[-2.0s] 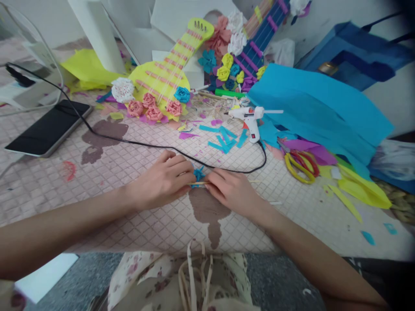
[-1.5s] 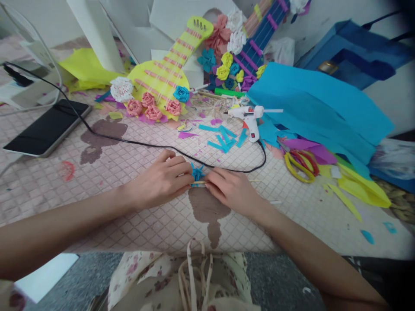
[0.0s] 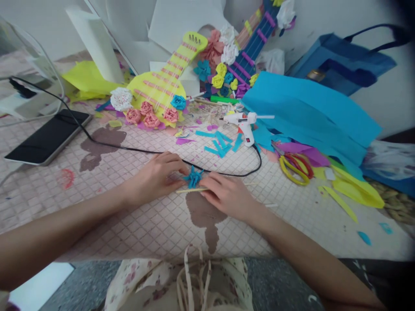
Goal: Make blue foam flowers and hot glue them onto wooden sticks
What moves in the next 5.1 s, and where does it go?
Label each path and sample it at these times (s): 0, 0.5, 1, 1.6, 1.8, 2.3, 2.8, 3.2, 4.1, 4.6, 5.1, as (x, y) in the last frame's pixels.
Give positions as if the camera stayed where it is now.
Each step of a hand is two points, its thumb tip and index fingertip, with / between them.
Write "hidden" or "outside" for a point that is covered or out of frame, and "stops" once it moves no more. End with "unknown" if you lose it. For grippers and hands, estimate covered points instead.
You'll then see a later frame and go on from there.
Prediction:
left hand: (191, 180)/(194, 178) (194, 181)/(196, 179) (196, 178)/(196, 181) (197, 177)/(200, 181) (197, 176)/(200, 180) (197, 176)/(200, 180) (198, 180)/(201, 180) (203, 184)/(201, 184) stops

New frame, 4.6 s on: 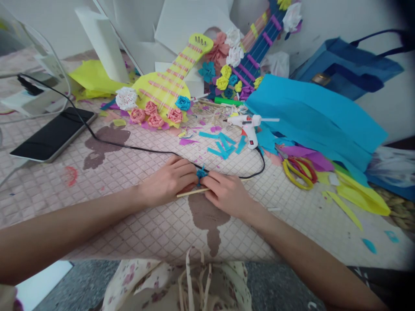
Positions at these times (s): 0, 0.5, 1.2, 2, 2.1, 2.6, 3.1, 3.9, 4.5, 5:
thin wooden stick: (200, 191) (200, 191) (199, 187) (204, 184) (204, 184) (204, 185) (208, 184) (198, 185) hidden hidden
right hand: (213, 188)/(212, 190) (214, 188)/(213, 191) (213, 189)/(215, 188) (217, 185)/(220, 186) (217, 186)/(220, 186) (216, 187)/(220, 188) (214, 188)/(214, 183) (210, 188)/(209, 190) stops

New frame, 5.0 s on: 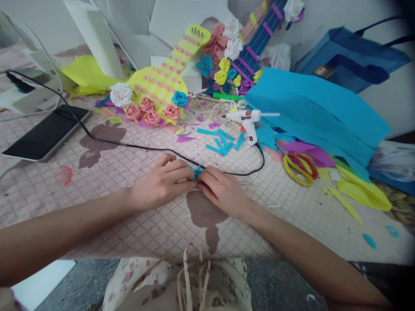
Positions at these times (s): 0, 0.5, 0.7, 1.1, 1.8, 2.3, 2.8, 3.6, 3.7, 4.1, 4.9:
thin wooden stick: hidden (247, 186) (247, 186) (246, 184) (247, 185) (246, 186) (247, 186) (246, 187) (246, 187) (245, 187) (212, 186)
left hand: (200, 188)/(202, 188) (199, 186)/(199, 187) (199, 185)/(197, 187) (199, 184)/(199, 185) (200, 183)/(196, 187) (200, 183)/(197, 186) (200, 185)/(198, 185) (201, 184)/(196, 185) (200, 184)/(196, 186) (200, 184)/(193, 187) (200, 184)/(196, 186)
right hand: (207, 185)/(206, 186) (207, 186)/(207, 185) (208, 186)/(207, 186) (208, 186)/(208, 190) (207, 186)/(206, 188) (207, 186)/(206, 188) (208, 186)/(208, 189) (207, 186)/(207, 188) (207, 185)/(207, 187) (206, 187)/(208, 191) (229, 191)/(228, 193)

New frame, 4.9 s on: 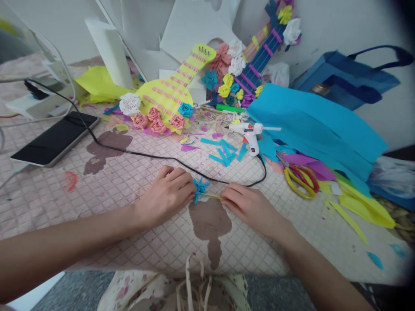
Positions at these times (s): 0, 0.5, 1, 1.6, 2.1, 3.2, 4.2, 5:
thin wooden stick: (215, 196) (245, 176) (266, 163) (261, 159) hidden (255, 158) stops
white hot glue gun: (250, 133) (250, 133) (250, 133) (250, 133) (246, 128) (244, 183) (239, 188) (240, 187)
right hand: (232, 202)/(231, 204) (266, 188)/(264, 189) (285, 174)/(282, 174) (275, 165)/(271, 166) (247, 140)/(252, 137) (247, 204)/(259, 204) (243, 210)/(256, 209) (244, 209)/(257, 209)

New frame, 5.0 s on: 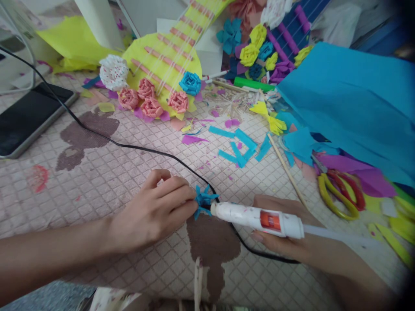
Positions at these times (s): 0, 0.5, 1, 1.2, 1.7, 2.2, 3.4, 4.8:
small blue foam flower: (204, 200) (203, 201) (205, 199) (204, 201) (204, 203) (203, 204) (202, 206) (200, 210)
white hot glue gun: (260, 219) (275, 211) (292, 146) (281, 137) (286, 141) stops
right hand: (259, 237)/(277, 238) (270, 227)/(286, 231) (287, 161)/(285, 157) (282, 151)/(283, 144) (312, 158)/(312, 166) (231, 218)/(215, 210) (232, 202)/(223, 204) (232, 201)/(223, 201)

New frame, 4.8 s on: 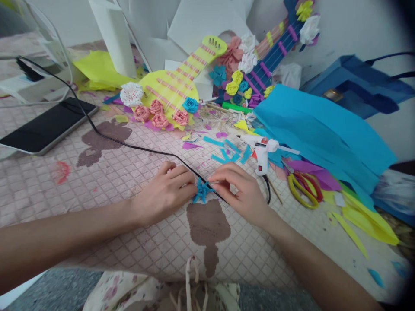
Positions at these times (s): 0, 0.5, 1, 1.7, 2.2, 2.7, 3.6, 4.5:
left hand: (203, 192)/(201, 195) (203, 193)/(201, 194) (198, 192)/(203, 192) (195, 189)/(201, 186) (192, 185)/(197, 185) (193, 188)/(197, 184) (232, 195)/(241, 167) (195, 145)/(196, 132)
right hand: (224, 185)/(218, 186) (218, 203)/(209, 201) (219, 203)/(209, 200) (249, 186)/(248, 187) (293, 174)/(294, 179) (282, 174)/(284, 179) (244, 205)/(224, 182) (278, 169)/(277, 165)

